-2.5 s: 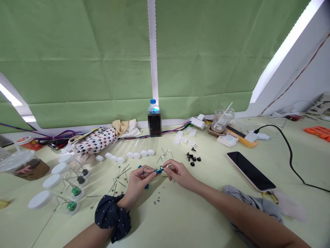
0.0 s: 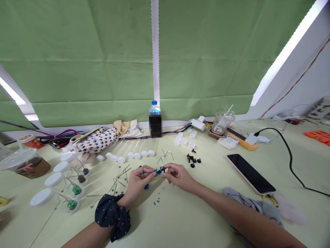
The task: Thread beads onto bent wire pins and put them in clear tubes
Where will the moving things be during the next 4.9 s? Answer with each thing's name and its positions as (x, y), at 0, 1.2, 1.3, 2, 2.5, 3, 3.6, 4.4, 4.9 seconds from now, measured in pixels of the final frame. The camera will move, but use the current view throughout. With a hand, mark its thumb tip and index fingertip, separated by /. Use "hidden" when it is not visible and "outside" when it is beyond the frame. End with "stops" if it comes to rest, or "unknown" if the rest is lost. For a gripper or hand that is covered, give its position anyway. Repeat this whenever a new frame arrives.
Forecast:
right hand: (164, 175)/(163, 171) (165, 176)/(162, 172) (165, 176)/(162, 171) (164, 176)/(161, 169) (164, 177)/(161, 176) (164, 177)/(162, 176) (164, 177)/(161, 172) (163, 178)/(161, 173) (164, 179)/(161, 178)

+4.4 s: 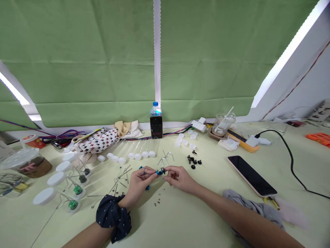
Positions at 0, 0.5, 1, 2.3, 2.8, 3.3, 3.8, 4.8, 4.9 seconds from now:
blue bead on a wire pin: (159, 173) (158, 172) (158, 172) (159, 173) (159, 173) (160, 174) (164, 172) (178, 165) (178, 165)
left hand: (157, 175)/(156, 175) (156, 174)/(155, 174) (157, 175)/(155, 175) (157, 175)/(156, 175) (157, 176)/(156, 175) (158, 177)/(155, 174) (162, 173)/(159, 165) (159, 151)/(154, 148) (159, 151)/(155, 148)
right hand: (164, 178)/(162, 173) (165, 180)/(162, 179) (165, 179)/(162, 175) (164, 176)/(164, 175) (164, 175)/(164, 171) (164, 176)/(163, 172) (167, 174)/(165, 169) (178, 156)/(175, 153) (179, 156)/(174, 153)

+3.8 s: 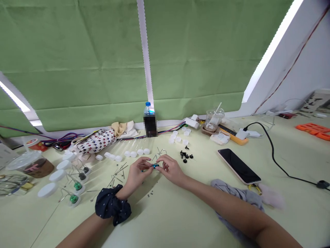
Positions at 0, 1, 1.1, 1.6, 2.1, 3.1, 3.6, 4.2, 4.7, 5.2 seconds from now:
blue bead on a wire pin: (155, 166) (170, 160) (169, 160) (165, 151) (158, 159) (148, 171) (145, 175) (143, 180) (135, 172) (139, 173)
clear tube with white base: (146, 145) hidden hidden (141, 160) (147, 167) (147, 171) (146, 171) (148, 178) (140, 165) (143, 168)
L-shaped wire pin: hidden (161, 172) (161, 172) (161, 172) (161, 172) (161, 172) hidden hidden (161, 172) (162, 156)
left hand: (154, 167)/(151, 161) (153, 149)/(148, 146) (153, 148)/(149, 146) (141, 167)/(139, 162) (144, 176)/(141, 172) (144, 179)/(141, 175) (142, 180)/(141, 172) (144, 183)/(145, 176) (138, 174)/(135, 169) (140, 176)/(138, 172)
right hand: (157, 168)/(156, 164) (169, 151)/(166, 149) (169, 151)/(166, 149) (178, 143)/(174, 143) (170, 148)/(166, 148) (163, 158)/(159, 160) (162, 165)/(159, 158) (158, 176)/(160, 170) (163, 173)/(165, 173) (166, 158)/(167, 160)

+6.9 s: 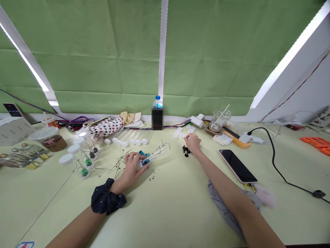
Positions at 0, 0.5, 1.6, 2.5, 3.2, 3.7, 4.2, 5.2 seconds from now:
blue bead on a wire pin: (145, 162) (145, 161) (146, 163) (145, 165) (145, 168) (89, 182) (79, 180) (78, 180)
clear tube with white base: (152, 157) (152, 156) (153, 159) (153, 161) (151, 162) (81, 177) (70, 176) (68, 173)
white tube cap: (188, 136) (168, 146) (167, 151) (166, 153) (162, 155) (71, 168) (59, 168) (57, 166)
left hand: (147, 164)/(145, 159) (146, 163)/(146, 158) (147, 166)/(147, 159) (148, 166)/(146, 161) (149, 170)/(149, 162) (96, 183)/(86, 182) (84, 180)/(67, 182) (127, 157)/(128, 158)
right hand: (186, 138)/(186, 139) (168, 152)/(164, 145) (167, 158)/(161, 149) (166, 160)/(160, 151) (164, 161)/(157, 146) (165, 150)/(165, 153) (165, 155)/(164, 157) (165, 155)/(163, 156)

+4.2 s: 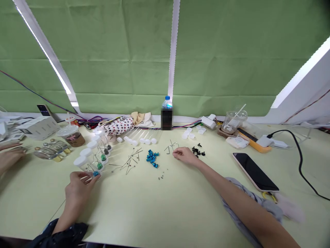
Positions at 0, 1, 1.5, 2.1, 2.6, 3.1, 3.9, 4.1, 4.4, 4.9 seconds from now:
long metal pin: hidden hidden (137, 156) (164, 157) (165, 156) stops
shiny blue bead: hidden hidden hidden hidden (156, 165) (158, 160) (160, 163) (161, 162) (161, 161) (162, 160)
left hand: (100, 173)/(86, 174) (137, 155)/(138, 156) (138, 154)/(139, 157) (164, 158)/(164, 160) (159, 172)/(160, 161) (159, 163)/(160, 159) (163, 168)/(161, 165) (163, 167)/(162, 164) (163, 165)/(163, 162) (163, 163)/(163, 160)
right hand: (174, 155)/(173, 156) (174, 155)/(172, 156) (174, 155)/(173, 156) (164, 162)/(163, 161) (168, 158)/(167, 159) (170, 156)/(169, 156) stops

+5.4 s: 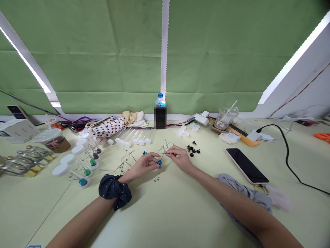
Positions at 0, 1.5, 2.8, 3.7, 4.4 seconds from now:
long metal pin: (162, 156) (152, 150) stops
shiny blue bead: (159, 163) (153, 159) stops
L-shaped wire pin: hidden hidden (172, 159) (164, 168) (160, 177)
left hand: (159, 166)/(162, 158) (153, 156)/(154, 157) stops
right hand: (167, 154)/(164, 154) (171, 153)/(167, 150) (172, 159)/(172, 158) (167, 169)/(165, 172) (164, 181)/(162, 179)

